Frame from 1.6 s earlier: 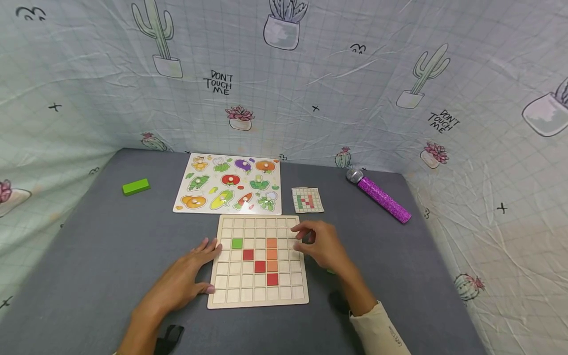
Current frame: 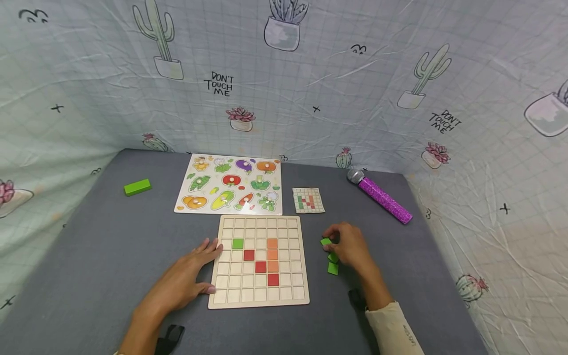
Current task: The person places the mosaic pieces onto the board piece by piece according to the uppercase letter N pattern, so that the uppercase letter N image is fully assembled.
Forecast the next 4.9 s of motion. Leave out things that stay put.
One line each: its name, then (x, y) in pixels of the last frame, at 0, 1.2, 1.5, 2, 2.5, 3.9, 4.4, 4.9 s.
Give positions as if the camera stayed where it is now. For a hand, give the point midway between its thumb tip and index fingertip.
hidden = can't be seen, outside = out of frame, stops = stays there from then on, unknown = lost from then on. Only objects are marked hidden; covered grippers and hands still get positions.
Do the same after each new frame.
green square mosaic tile: (326, 243) (291, 252) (275, 256) (253, 256) (240, 254) stops
right hand: (323, 243) (289, 250) (273, 254) (252, 256) (241, 255) (262, 256) (290, 258) (318, 256)

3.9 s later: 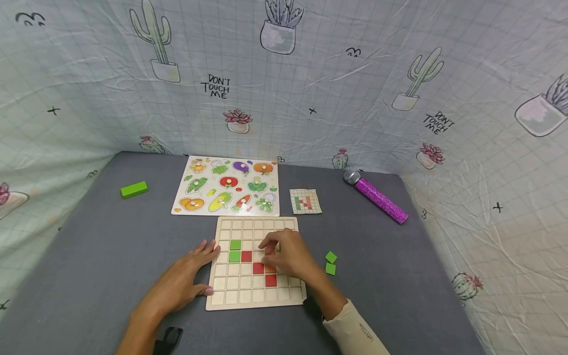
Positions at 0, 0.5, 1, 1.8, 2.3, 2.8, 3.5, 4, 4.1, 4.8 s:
green square mosaic tile: (331, 257) (331, 257) (331, 257) (330, 258) (329, 259) (317, 256) (281, 260) (260, 261) (257, 261) (235, 266)
right hand: (259, 257) (287, 259) (315, 256) (328, 259) (327, 260) (316, 257) (283, 260) (262, 261) (258, 262) (237, 265)

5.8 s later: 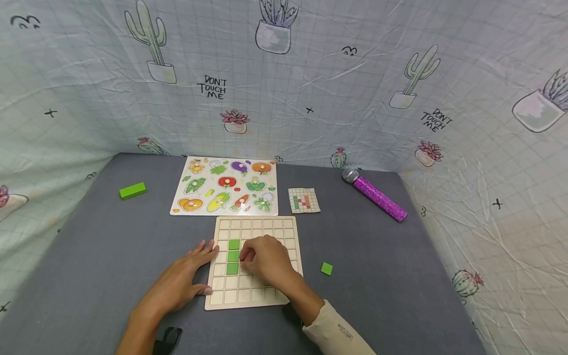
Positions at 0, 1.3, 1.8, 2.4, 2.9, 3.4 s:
green square mosaic tile: (327, 268) (327, 268) (326, 267) (314, 268) (290, 270) hidden
right hand: (241, 265) (318, 265) (324, 270) (311, 270) (291, 271) unknown

